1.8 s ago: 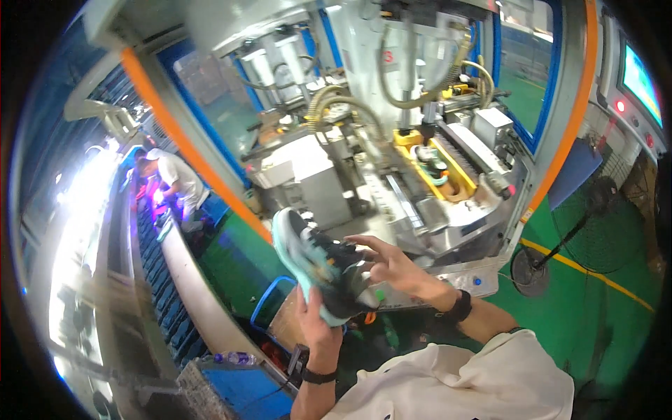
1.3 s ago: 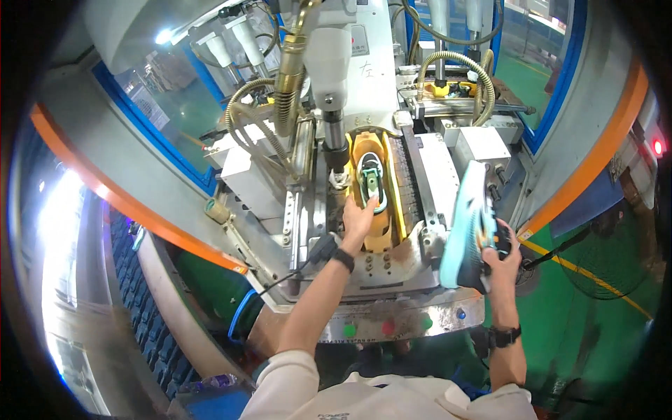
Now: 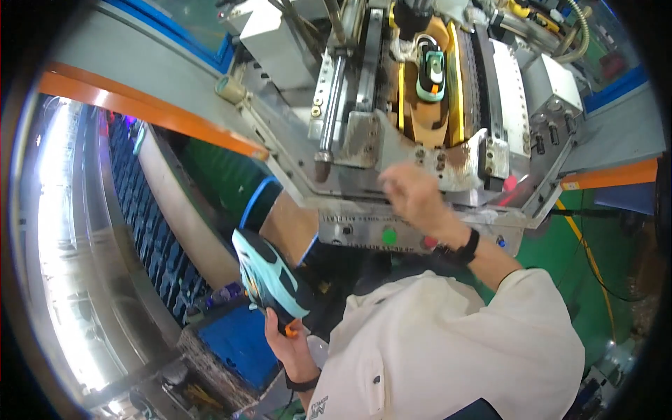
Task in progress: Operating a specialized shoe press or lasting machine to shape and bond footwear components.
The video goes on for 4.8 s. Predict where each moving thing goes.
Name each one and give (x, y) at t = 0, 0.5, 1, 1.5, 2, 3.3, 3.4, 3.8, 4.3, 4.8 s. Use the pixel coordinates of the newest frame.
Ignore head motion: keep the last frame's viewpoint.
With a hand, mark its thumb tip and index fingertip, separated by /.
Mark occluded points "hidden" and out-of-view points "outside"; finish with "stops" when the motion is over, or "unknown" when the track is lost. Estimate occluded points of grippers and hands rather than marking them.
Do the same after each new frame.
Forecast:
black and mint sneaker: (269, 279) (305, 284) (306, 283) (312, 295) (327, 293) (304, 394) (308, 395) (309, 398) (308, 404) (308, 404)
black and mint sneaker: hidden hidden hidden hidden hidden (142, 393) (142, 393) (126, 371) outside (216, 380)
left hand: (269, 311)/(271, 302) (294, 311)/(296, 302) (303, 309)/(305, 300) (307, 318)/(310, 309) (319, 313)/(322, 302) (310, 389)/(313, 389) (318, 386)/(318, 394) (319, 387)/(321, 397) (281, 383)/(281, 374) (215, 393)/(227, 369)
right hand: (391, 184)/(389, 178) (373, 219)/(371, 210) (373, 216)/(371, 206) (369, 208)/(365, 193) outside (106, 348)/(99, 348) (104, 343)/(97, 345) (108, 344)/(99, 333) (134, 386)/(118, 392) (231, 360)/(179, 364)

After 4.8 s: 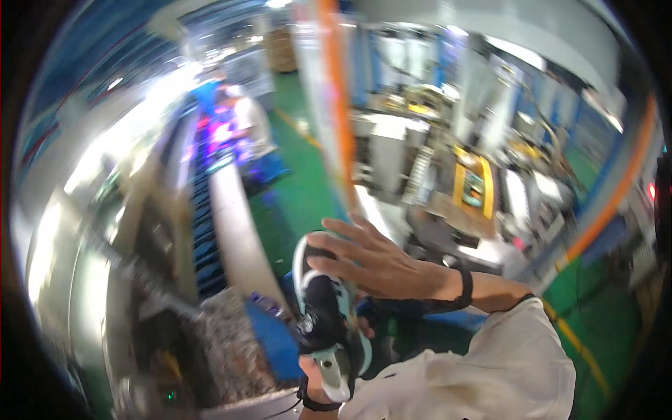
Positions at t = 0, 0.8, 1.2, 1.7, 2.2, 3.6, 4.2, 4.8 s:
black and mint sneaker: (330, 315) (546, 221) (539, 197) (472, 190) (477, 174) (477, 174) hidden hidden
black and mint sneaker: (474, 189) (487, 177) (485, 183) (405, 205) (394, 244) (371, 339) outside outside
left hand: (308, 340)/(349, 308) (480, 193)/(459, 184) (477, 200)/(472, 201) (379, 247)/(367, 241) (369, 278)/(362, 274) (371, 359)/(360, 355) outside outside
right hand: (355, 302)/(317, 259) (553, 229)/(558, 221) (545, 195)/(553, 192) (471, 184)/(479, 179) (421, 274)/(421, 269) (414, 147)/(409, 136) (283, 153)/(266, 149) (239, 282)/(230, 275)

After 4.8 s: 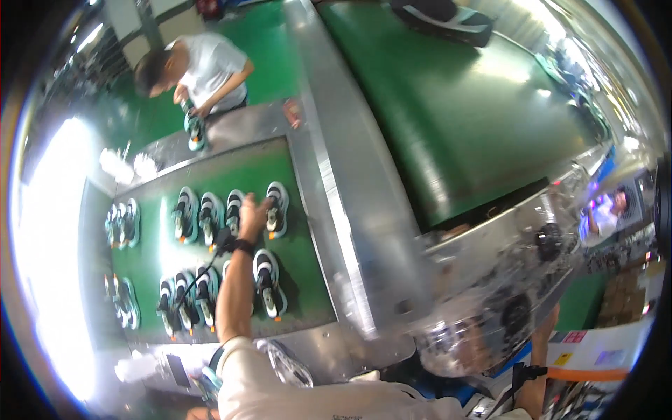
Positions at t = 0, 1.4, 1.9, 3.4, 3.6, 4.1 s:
black and mint sneaker: (441, 19) (541, 310) (538, 325) hidden hidden hidden
left hand: (265, 199)/(254, 197) (549, 335)/(588, 318) (517, 335)/(536, 300) outside outside outside
right hand: (543, 304)/(550, 294) (572, 352)/(580, 305) (534, 356)/(560, 323) unknown

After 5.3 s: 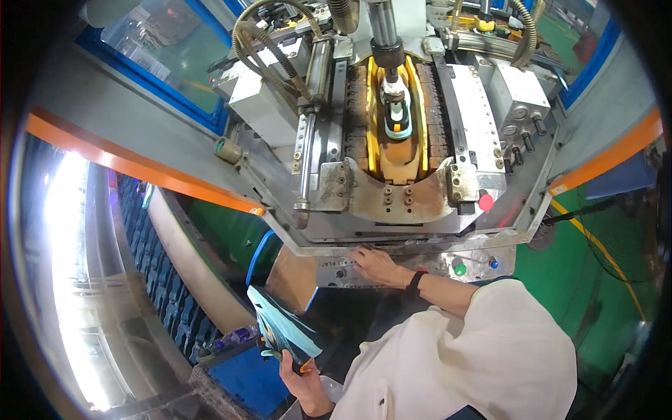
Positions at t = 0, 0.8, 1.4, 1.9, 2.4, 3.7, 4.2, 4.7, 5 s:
black and mint sneaker: (284, 329) (324, 383) outside outside hidden hidden hidden hidden hidden
black and mint sneaker: hidden hidden outside outside hidden (497, 159) (457, 90) (386, 105) (378, 107)
black and mint sneaker: hidden hidden hidden hidden hidden (383, 101) (381, 126) (255, 280) (267, 311)
left hand: (284, 352)/(282, 341) (337, 383)/(336, 379) outside outside (293, 418)/(290, 408) (395, 119)/(362, 111) (384, 146)/(383, 142) (265, 318)/(259, 304) (269, 338)/(268, 331)
right hand: (357, 268)/(354, 256) (317, 268)/(306, 261) outside outside/(130, 416) unknown

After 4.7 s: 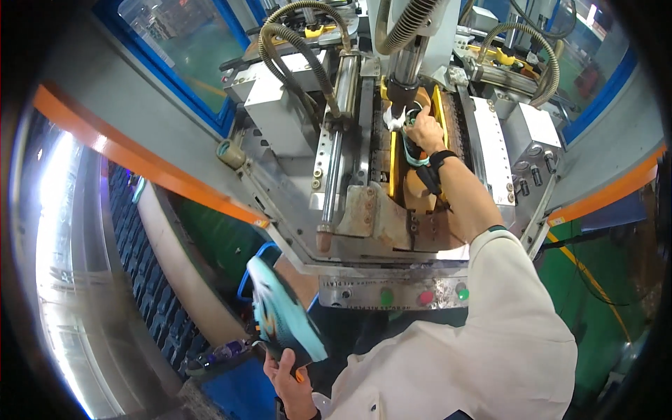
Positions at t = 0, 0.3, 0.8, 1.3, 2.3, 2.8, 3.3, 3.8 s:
black and mint sneaker: (284, 315) (287, 343) (302, 359) (327, 405) outside outside stops
black and mint sneaker: hidden hidden hidden hidden (114, 398) hidden outside (452, 276)
left hand: (292, 353)/(281, 336) (291, 371)/(285, 362) (310, 384)/(307, 375) (341, 411)/(334, 407) outside outside outside (455, 305)/(430, 266)
right hand: (412, 127)/(425, 111) (371, 269)/(368, 260) (361, 296)/(357, 288) (336, 274)/(332, 270) (114, 400)/(105, 389) unknown

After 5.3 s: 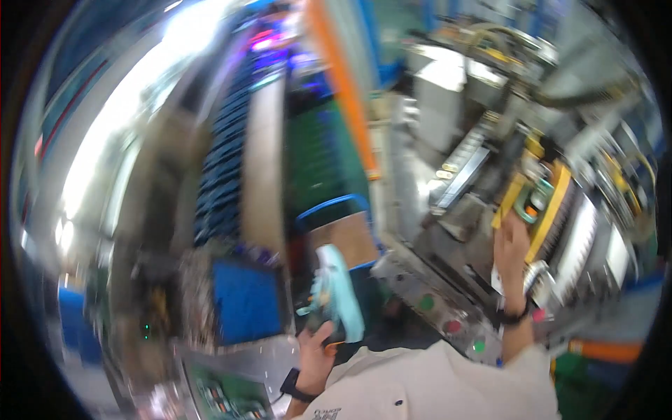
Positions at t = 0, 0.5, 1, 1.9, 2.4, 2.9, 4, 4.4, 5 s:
black and mint sneaker: (334, 296) (315, 364) (252, 380) (252, 406) (252, 406) (252, 406) (252, 406) (252, 406) hidden
black and mint sneaker: (103, 304) (103, 304) (103, 304) (103, 304) (100, 315) (98, 281) (187, 266) (181, 268) (180, 269)
black and mint sneaker: (100, 275) (100, 275) (100, 275) (100, 275) (100, 275) hidden (104, 308) (84, 312) (199, 299)
left hand: (330, 324)/(326, 311) (328, 378)/(322, 370) (255, 382)/(256, 382) (138, 377)/(138, 375) (107, 313)/(102, 319) (105, 310)/(86, 289) (107, 310)/(97, 297) (67, 312)/(66, 316) (181, 311)/(178, 307)
right hand: (498, 231)/(504, 218) (427, 278)/(424, 272) (255, 243)/(249, 234) (227, 218)/(236, 210) (219, 240)/(223, 231) (211, 246)/(215, 234) (198, 275)/(195, 250) (198, 277)/(194, 243) (208, 314)/(196, 285)

